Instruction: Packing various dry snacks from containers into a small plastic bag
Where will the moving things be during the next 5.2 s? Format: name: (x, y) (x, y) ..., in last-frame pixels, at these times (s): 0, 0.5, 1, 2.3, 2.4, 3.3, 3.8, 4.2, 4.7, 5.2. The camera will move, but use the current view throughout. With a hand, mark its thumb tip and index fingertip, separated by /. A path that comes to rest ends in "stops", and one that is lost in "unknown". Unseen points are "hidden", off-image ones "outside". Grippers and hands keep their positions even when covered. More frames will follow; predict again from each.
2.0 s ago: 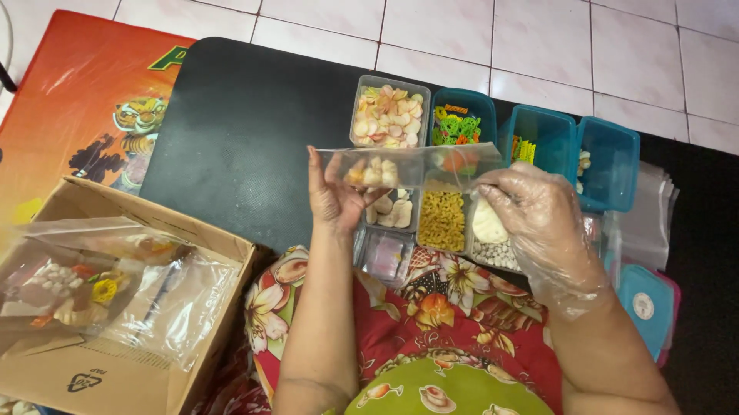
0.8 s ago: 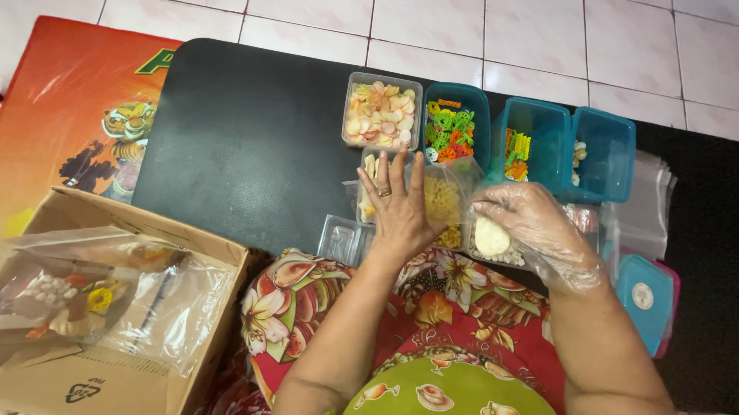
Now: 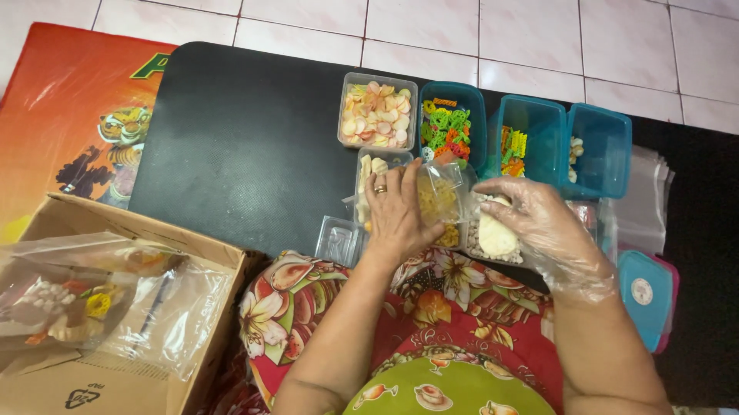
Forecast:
small clear plastic bag: (430, 196) (431, 195) (432, 196) (420, 191) (419, 191) (425, 193) (417, 214) (443, 197) (455, 184) (454, 184)
large oval white cracker: (497, 233) (494, 221) (505, 185) (415, 180) (408, 189) (405, 209) (403, 223) (427, 207) (430, 197) (425, 191)
left hand: (438, 227)/(417, 160) (437, 227)/(413, 159) (441, 229)/(417, 160) (436, 221)/(400, 156) (431, 219)/(395, 154) (437, 222)/(402, 151) (370, 162)/(362, 149) (394, 172)/(385, 177) (397, 174)/(401, 176) (398, 175)/(396, 172)
right hand: (481, 202)/(472, 186) (478, 204)/(470, 182) (499, 181)/(494, 162) (422, 176)/(413, 165) (418, 174)/(407, 163) (445, 182)/(419, 185) (459, 181)/(447, 188) (502, 174)/(492, 182) (509, 168)/(500, 170) (503, 175)/(492, 173)

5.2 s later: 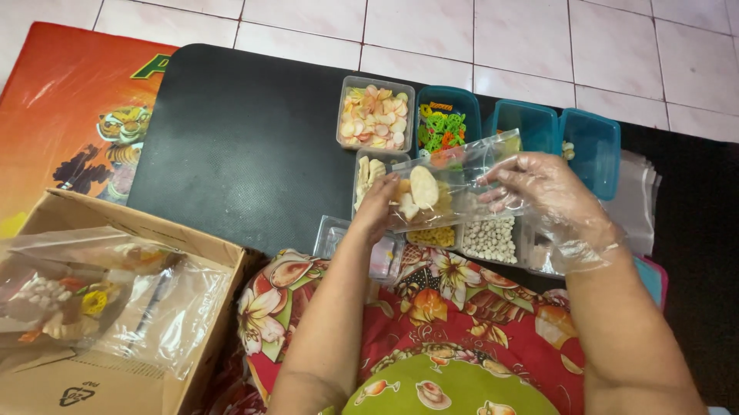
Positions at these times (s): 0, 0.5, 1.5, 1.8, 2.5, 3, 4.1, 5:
small clear plastic bag: (450, 184) (460, 209) (428, 230) (394, 217) (337, 265) (369, 264) (425, 214) (413, 212)
large oval white cracker: (424, 187) (431, 212) hidden hidden hidden hidden hidden hidden
left hand: (396, 176)/(393, 174) (438, 235)/(397, 156) (440, 266)/(409, 205) (416, 255)/(362, 192) (383, 289)/(310, 233) (410, 290)/(345, 232) (439, 250)/(397, 193) (421, 245)/(384, 189)
right hand: (499, 174)/(488, 173) (497, 204)/(488, 200) (495, 249)/(489, 238) (550, 249)/(547, 242) (602, 265)/(598, 262) (627, 269)/(630, 265) (494, 196)/(498, 181) (435, 154)/(437, 143)

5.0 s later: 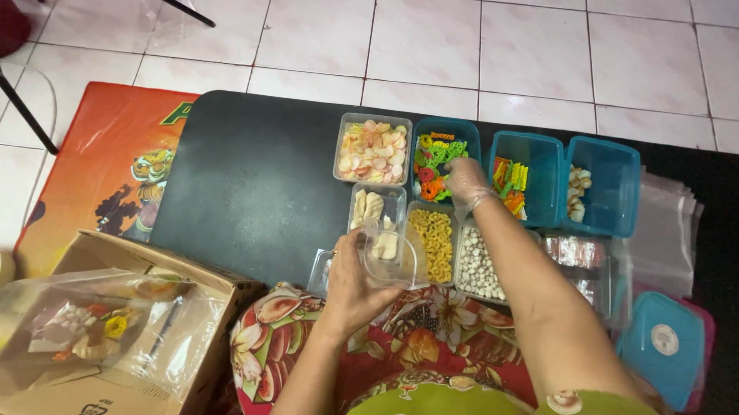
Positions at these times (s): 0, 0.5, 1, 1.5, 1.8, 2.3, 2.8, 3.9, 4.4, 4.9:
small clear plastic bag: (393, 254) (393, 256) (399, 253) (417, 255) (419, 259) (382, 240) (364, 224) (385, 222) (376, 221) (369, 215)
green ring snack: hidden hidden (460, 157) (449, 227) (434, 249) (391, 249) (354, 249) hidden hidden hidden
red ring snack: (425, 175) (425, 175) (425, 175) (425, 175) (425, 175) (425, 175) (425, 175) (400, 169) (367, 246) (361, 237)
left hand: (400, 286)/(362, 231) (404, 288)/(364, 232) (404, 282)/(368, 228) (420, 288)/(384, 232) (426, 297)/(391, 232) (407, 272)/(353, 216) (390, 250)/(338, 201) (399, 250)/(358, 198) (389, 248)/(346, 200) (382, 242)/(336, 194)
right hand: (440, 182)/(444, 171) (443, 159)/(448, 148) (460, 148)/(456, 142) (444, 235)/(438, 222) (431, 238)/(420, 228) (443, 194)/(438, 183) (442, 164)/(441, 148) (397, 180)/(396, 167) (431, 151)/(424, 145) (451, 194)/(457, 186)

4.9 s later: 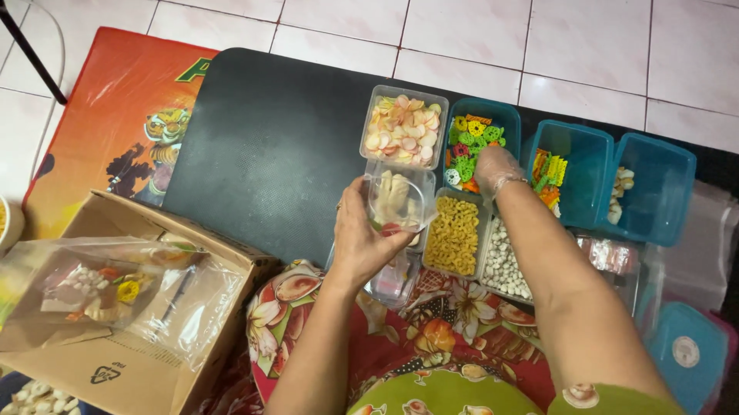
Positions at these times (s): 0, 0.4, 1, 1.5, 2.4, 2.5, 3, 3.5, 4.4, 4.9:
small clear plastic bag: (400, 205) (418, 212) (407, 211) (400, 208) (394, 204) (399, 202) (424, 211) (411, 224) (507, 282) (528, 305)
large oval white cracker: hidden hidden hidden hidden hidden hidden hidden hidden (470, 321) (481, 343)
green ring snack: hidden hidden hidden hidden hidden hidden hidden hidden (452, 296) (464, 312)
red ring snack: (390, 228) (404, 237) (396, 234) (389, 232) hidden hidden hidden hidden (492, 296) (501, 322)
orange ring snack: (468, 170) (469, 154) hidden hidden hidden hidden hidden (413, 254) (472, 298) (479, 314)
white ring snack: (451, 176) (451, 176) (451, 176) (451, 176) (471, 164) (478, 154) (434, 180) (446, 221) (472, 306) (486, 324)
left hand: (411, 234)/(366, 179) (427, 239)/(387, 185) (427, 241)/(379, 188) (425, 233)/(369, 183) (427, 215)/(367, 167) (432, 216)/(372, 166) (451, 236)/(397, 178) (446, 235)/(390, 183) (449, 326)/(455, 252) (453, 333)/(463, 300)
right hand: (477, 185)/(484, 176) (458, 162)/(457, 137) (419, 171)/(415, 153) (488, 167)/(488, 155) (470, 167)/(472, 165) (476, 161)/(479, 153) (437, 188)/(439, 180) (443, 178)/(437, 164) (582, 288)/(578, 285) (616, 302)/(611, 303)

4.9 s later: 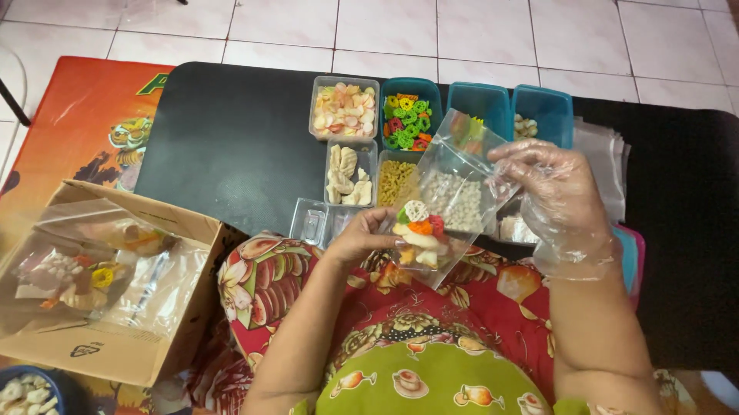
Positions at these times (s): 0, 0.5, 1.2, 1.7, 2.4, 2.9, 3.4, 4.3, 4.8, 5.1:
small clear plastic bag: (450, 198) (444, 213) (437, 214) (424, 216) (401, 191) (391, 181) (363, 166) stops
green ring snack: (403, 217) (399, 225) (391, 230) (383, 236) hidden hidden hidden hidden hidden hidden
orange ring snack: (420, 227) (422, 233) (418, 236) (409, 239) (388, 208) (379, 200) (346, 175) stops
white ring snack: (416, 211) (413, 220) (406, 223) (391, 229) hidden hidden (337, 172) stops
left hand: (402, 247)/(407, 220) (409, 261)/(410, 231) (408, 248)/(404, 232) (405, 263)/(407, 237) (424, 260)/(364, 168) (402, 231)/(359, 157) (375, 200)/(326, 139) (373, 199)/(321, 145) stops
right hand: (502, 165)/(498, 167) (490, 192)/(492, 197) (480, 195)/(483, 201) (461, 194)/(463, 200) (426, 198)/(427, 197) (414, 200)/(413, 194) (476, 124)/(476, 122) (460, 154)/(469, 150) (467, 133)/(471, 126) (460, 119)/(468, 118)

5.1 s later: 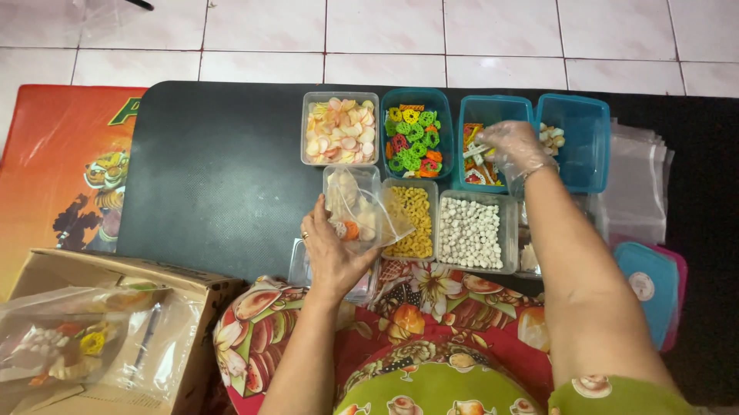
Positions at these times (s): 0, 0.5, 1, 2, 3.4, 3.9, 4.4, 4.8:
small clear plastic bag: (366, 214) (370, 214) (380, 214) (386, 219) (375, 216) (383, 218) stops
yellow stick snack: hidden hidden (421, 201) (412, 234) (365, 236) (368, 240) stops
white lattice stick snack: hidden hidden hidden hidden hidden (506, 140) (504, 143) (517, 128)
left hand: (379, 248)/(320, 196) (380, 247)/(322, 195) (382, 248)/(332, 197) (384, 247)/(346, 197) (382, 246)/(335, 194) (386, 247)/(340, 198) stops
right hand: (474, 137)/(483, 132) (477, 144)/(485, 138) (437, 203)/(420, 201) (423, 226)/(419, 223) (486, 166)/(489, 161) (497, 151)/(503, 136) (499, 149)/(497, 140) (505, 139)/(506, 131)

